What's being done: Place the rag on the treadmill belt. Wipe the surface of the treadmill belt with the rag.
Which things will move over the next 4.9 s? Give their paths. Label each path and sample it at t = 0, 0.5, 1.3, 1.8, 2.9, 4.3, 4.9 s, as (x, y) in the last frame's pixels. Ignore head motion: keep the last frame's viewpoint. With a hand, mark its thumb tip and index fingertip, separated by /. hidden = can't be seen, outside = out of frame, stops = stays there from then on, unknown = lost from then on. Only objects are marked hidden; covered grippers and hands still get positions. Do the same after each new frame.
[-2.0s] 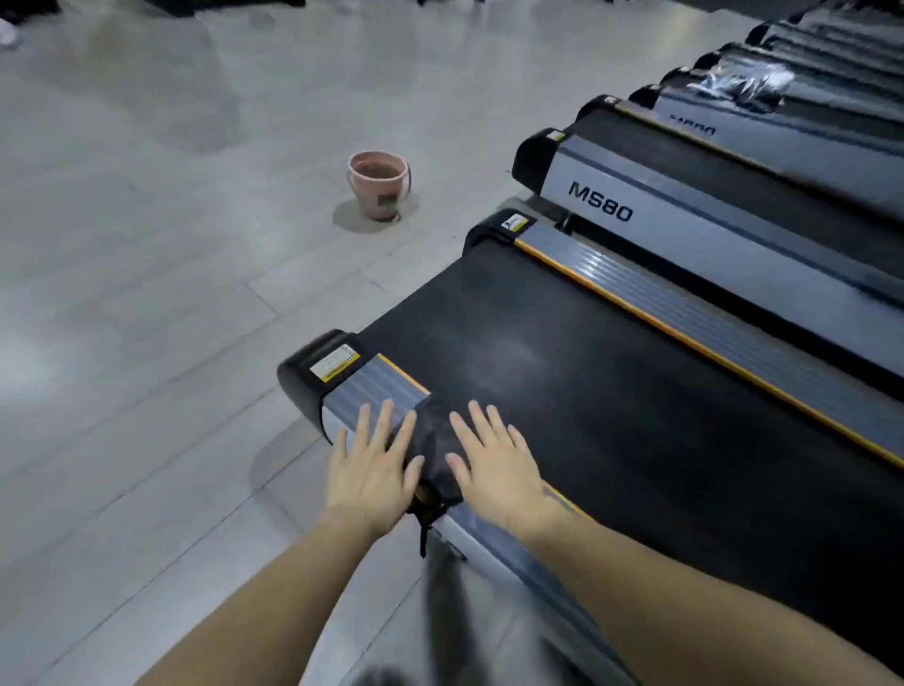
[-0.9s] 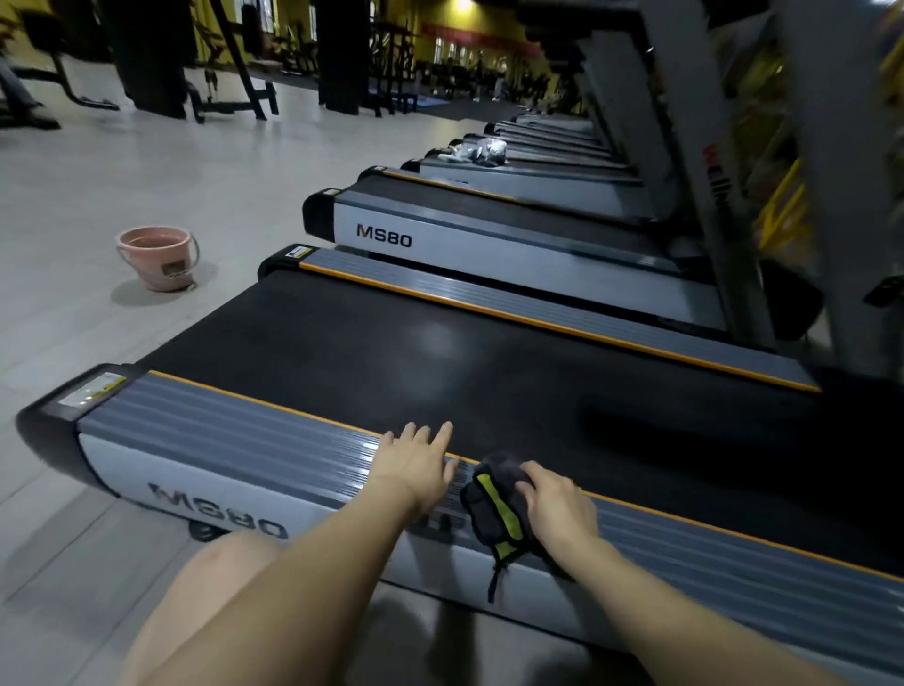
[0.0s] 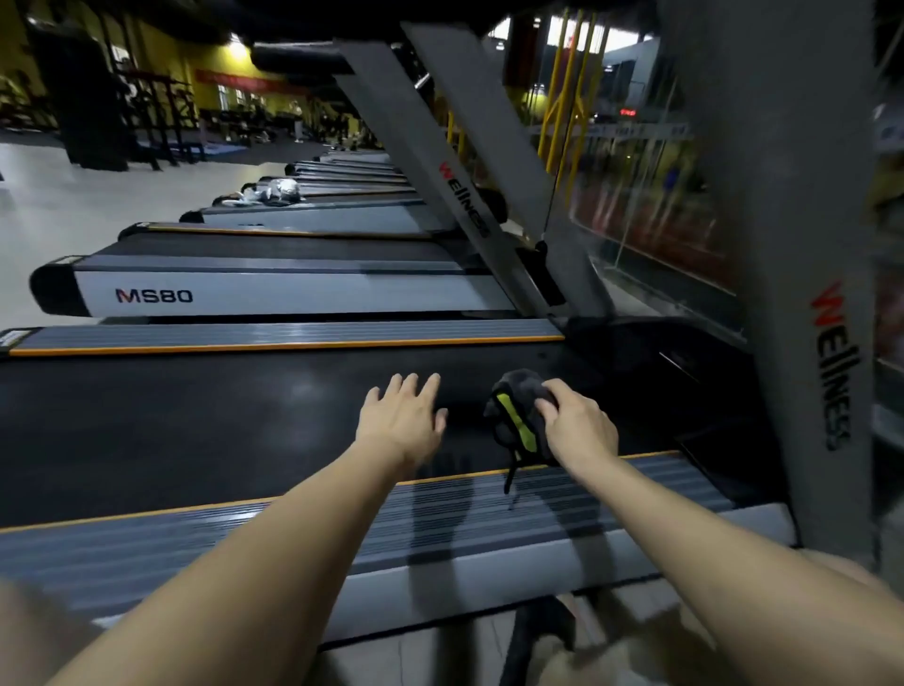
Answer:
dark gray and green rag: (520, 414) (497, 402) (498, 365) (528, 345) (541, 345) (521, 344) (501, 350)
left hand: (441, 404)/(431, 368) (435, 414)/(432, 390) (465, 365)/(465, 355) (467, 368)/(466, 356) (474, 364)/(472, 355) stops
right hand: (540, 396)/(543, 391) (513, 390)/(514, 384) (492, 369)/(499, 358) (533, 350)/(533, 343) (544, 349)/(547, 342) (521, 347)/(523, 345) (505, 359)/(504, 354)

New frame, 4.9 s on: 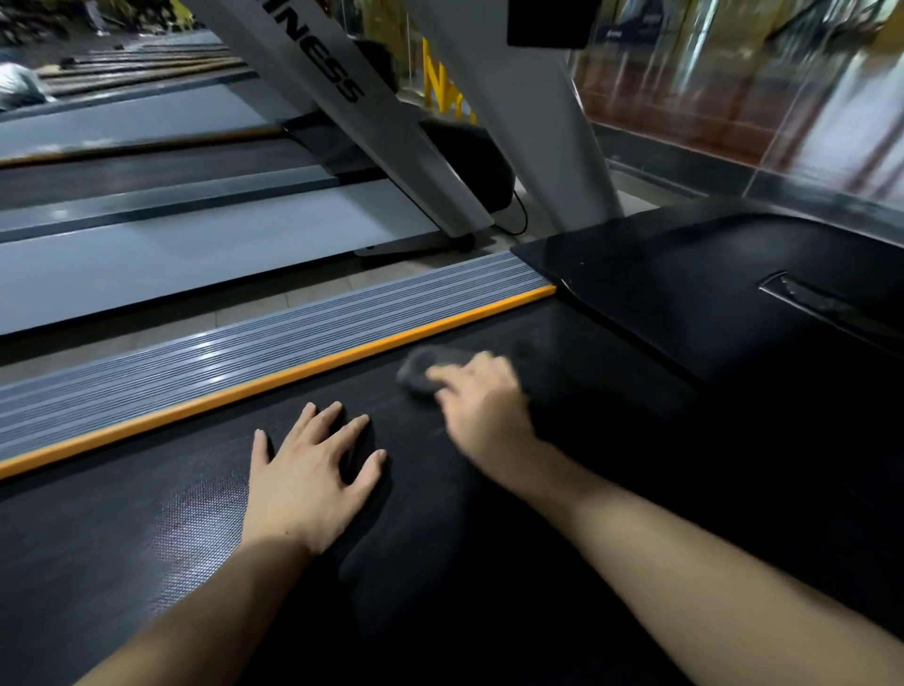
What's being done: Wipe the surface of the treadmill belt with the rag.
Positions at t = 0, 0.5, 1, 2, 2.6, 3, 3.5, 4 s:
dark gray and green rag: (435, 372) (495, 349) (549, 338) (576, 336) (595, 333) (458, 407) (440, 424) (494, 396)
left hand: (379, 450)/(364, 413) (381, 450)/(365, 415) (382, 450)/(366, 416) (382, 450)/(368, 415) (391, 453)/(369, 416) (392, 457)/(367, 418) stops
right hand: (448, 395)/(443, 378) (501, 370)/(505, 356) (550, 357)/(554, 341) (587, 352)/(586, 334) (602, 353)/(606, 334) (481, 434)/(470, 411) (450, 456)/(442, 433) (505, 430)/(501, 409)

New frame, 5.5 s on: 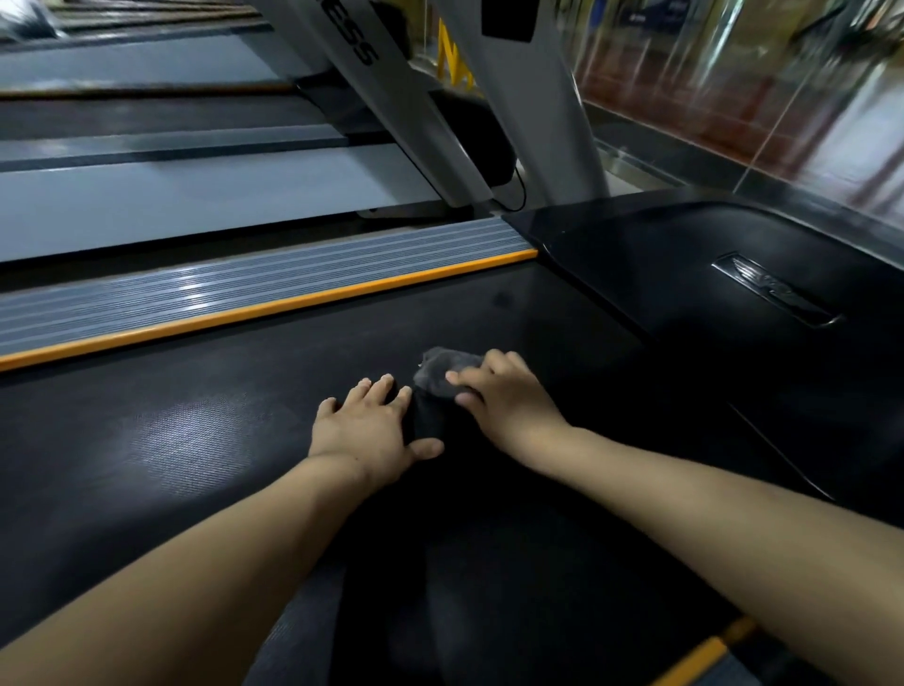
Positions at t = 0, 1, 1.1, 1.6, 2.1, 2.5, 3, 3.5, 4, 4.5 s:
dark gray and green rag: (449, 373) (417, 343) (434, 374) (559, 340) (591, 339) (630, 340) (580, 360) (548, 383) (520, 422) (509, 452)
left hand: (442, 437)/(408, 381) (426, 444)/(388, 393) (424, 443)/(387, 391) (474, 446)/(440, 390) (483, 457)/(446, 394) (483, 457)/(447, 394) (481, 454)/(445, 393) (490, 466)/(458, 417) (503, 511)/(456, 433) (498, 508)/(455, 434)
right hand: (461, 396)/(451, 375) (422, 363)/(410, 347) (446, 398)/(432, 380) (557, 363)/(556, 345) (592, 358)/(589, 343) (624, 361)/(625, 344) (594, 384)/(585, 366) (565, 410)/(553, 388) (544, 453)/(539, 408) (531, 489)/(532, 449)

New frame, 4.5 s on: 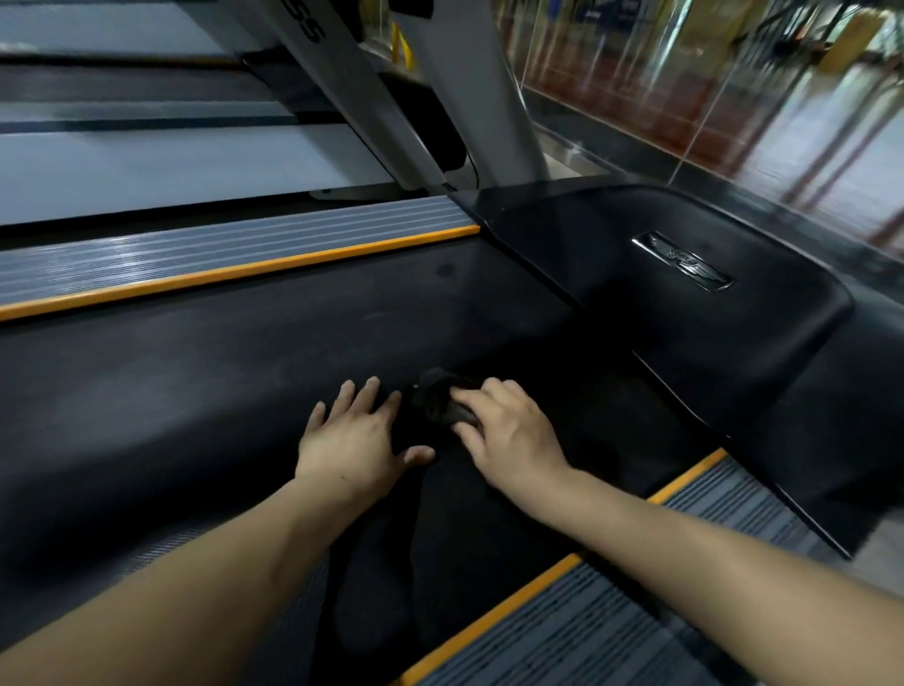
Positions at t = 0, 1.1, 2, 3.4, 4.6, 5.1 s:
dark gray and green rag: (444, 396) (473, 392) (598, 359) (450, 487) (329, 390) (313, 284)
left hand: (432, 443)/(396, 385) (433, 491)/(395, 422) (435, 487)/(396, 420) (378, 546)/(362, 485) (226, 478)/(222, 428) (161, 366)/(162, 339)
right hand: (462, 427)/(464, 393) (484, 424)/(491, 398) (600, 383)/(604, 360) (464, 520)/(467, 482) (335, 403)/(342, 379) (319, 291)/(326, 282)

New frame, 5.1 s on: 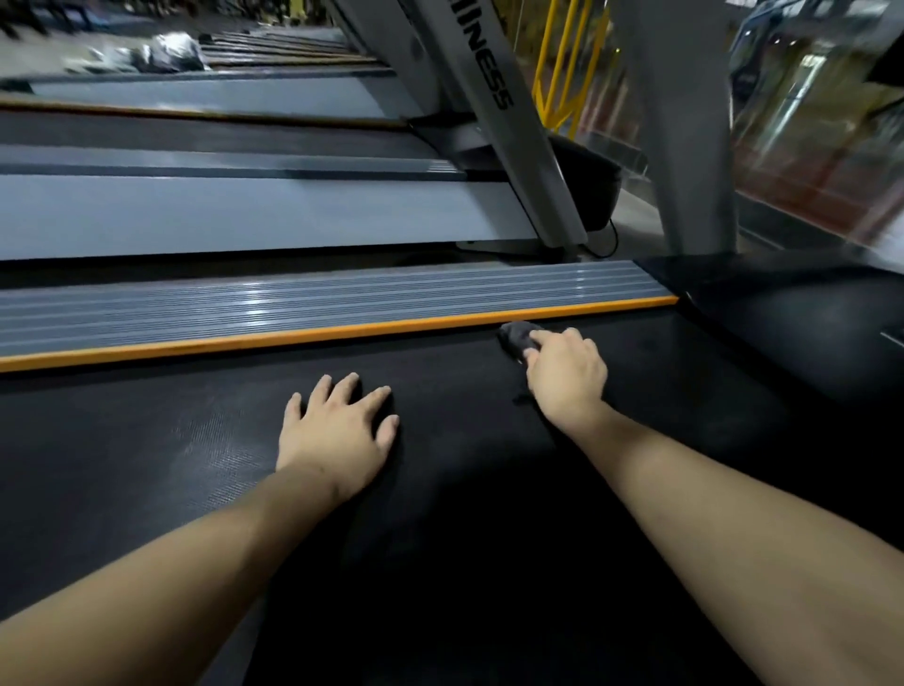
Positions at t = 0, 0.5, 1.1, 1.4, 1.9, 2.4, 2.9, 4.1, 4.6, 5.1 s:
dark gray and green rag: (523, 341) (335, 363) (356, 359) (447, 347) (327, 360) (306, 368) (300, 377) (277, 409) (307, 406) (396, 409)
left hand: (394, 412)/(387, 381) (292, 421)/(291, 392) (281, 432)/(265, 392) (278, 436)/(253, 412) (236, 434)/(240, 421) (231, 431)/(235, 422) (230, 431)/(234, 422) (232, 462)/(236, 439) (236, 555)/(212, 481) (185, 523)/(189, 497)
right hand: (531, 350)/(534, 341) (342, 379)/(341, 367) (366, 372)/(365, 357) (458, 362)/(455, 340) (347, 380)/(339, 359) (317, 395)/(313, 378) (316, 402)/(313, 388) (283, 441)/(281, 414) (311, 437)/(321, 416) (384, 440)/(400, 428)

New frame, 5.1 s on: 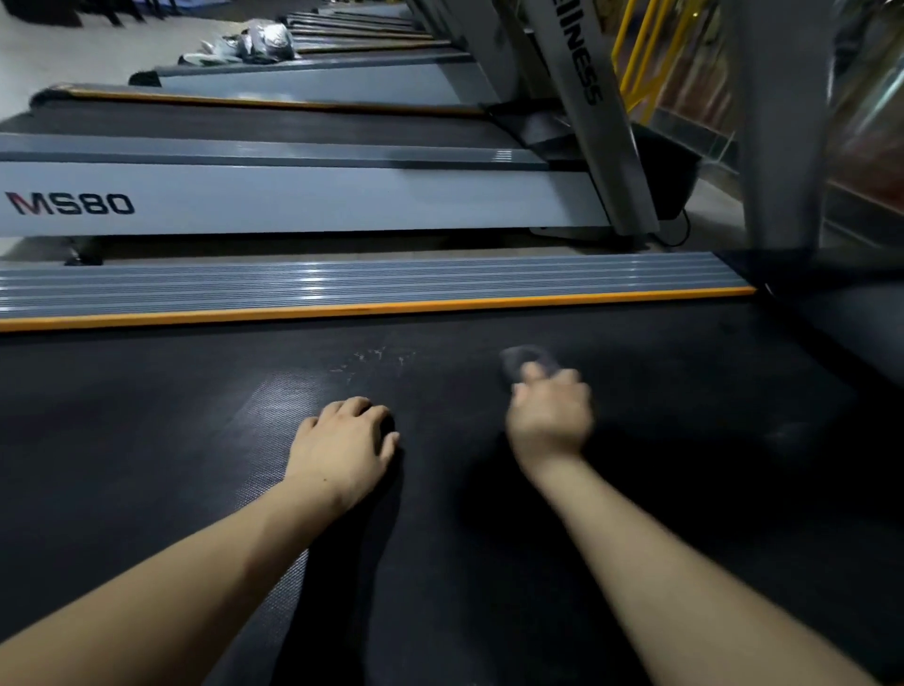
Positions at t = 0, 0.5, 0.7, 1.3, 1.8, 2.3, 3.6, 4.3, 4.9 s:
dark gray and green rag: (530, 368) (622, 375) (472, 396) (572, 396) (642, 402) (505, 431) (676, 455) (632, 506) (645, 538)
left hand: (399, 430)/(390, 416) (405, 449)/(406, 430) (421, 458)/(422, 441) (426, 463)/(429, 442) (432, 494)/(434, 464) (405, 496)/(409, 471) (429, 585)/(425, 537) (422, 631)/(420, 573) (439, 665)/(433, 604)
right hand: (520, 390)/(531, 383) (612, 392)/(622, 381) (479, 428)/(480, 406) (576, 418)/(574, 389) (652, 424)/(653, 396) (527, 466)/(515, 435) (688, 489)/(678, 453) (635, 554)/(623, 510) (651, 583)/(636, 532)

